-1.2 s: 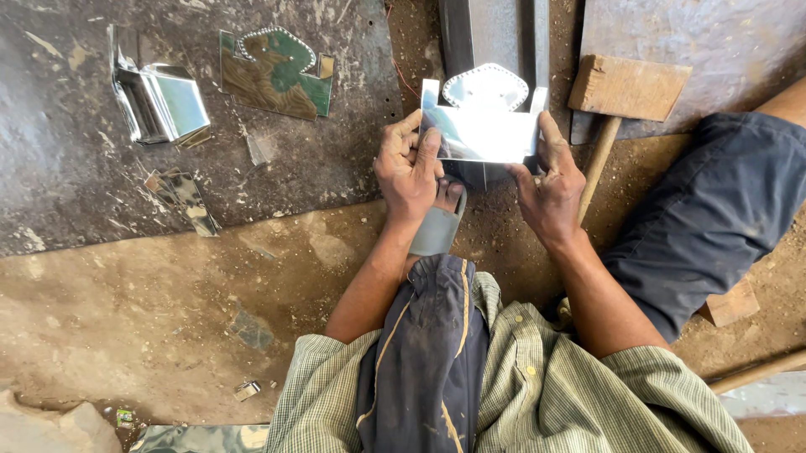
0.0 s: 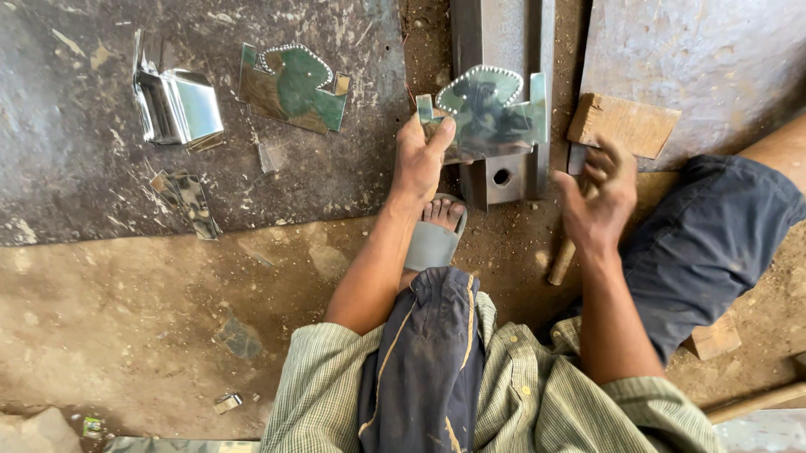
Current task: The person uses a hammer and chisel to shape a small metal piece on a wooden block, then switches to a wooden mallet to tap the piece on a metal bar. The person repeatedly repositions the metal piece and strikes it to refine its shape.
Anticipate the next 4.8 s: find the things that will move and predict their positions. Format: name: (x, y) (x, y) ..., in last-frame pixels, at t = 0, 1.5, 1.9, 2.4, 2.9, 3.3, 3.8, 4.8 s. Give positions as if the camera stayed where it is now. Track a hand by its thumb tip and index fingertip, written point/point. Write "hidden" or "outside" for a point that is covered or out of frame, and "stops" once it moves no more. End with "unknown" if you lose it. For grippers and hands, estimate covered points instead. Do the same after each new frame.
shiny cut-out metal plate with beaded edge: (485, 117) (501, 87) (506, 88) (484, 120) (480, 157) (425, 177) (403, 147) (361, 108)
wooden mallet: (615, 136) (508, 169) (510, 188) (616, 183) (575, 179) stops
stack of greenish cut-out metal plates: (295, 87) (295, 87) (295, 87) (295, 87) (295, 87) (301, 80) (299, 59) (289, 118)
left hand: (452, 121)/(450, 122) (465, 97)/(469, 88) (467, 96)/(470, 97) (427, 131)/(429, 112) (389, 130)/(376, 87) (309, 78)/(301, 27) (281, 58)/(263, 34) (267, 113)/(250, 116)
right hand: (558, 177)/(601, 144) (536, 243)/(544, 267) (548, 247)/(549, 256) (626, 194)/(633, 188) (512, 177)/(507, 171) (454, 187)/(451, 186) (423, 155)/(424, 156) (378, 139)/(395, 129)

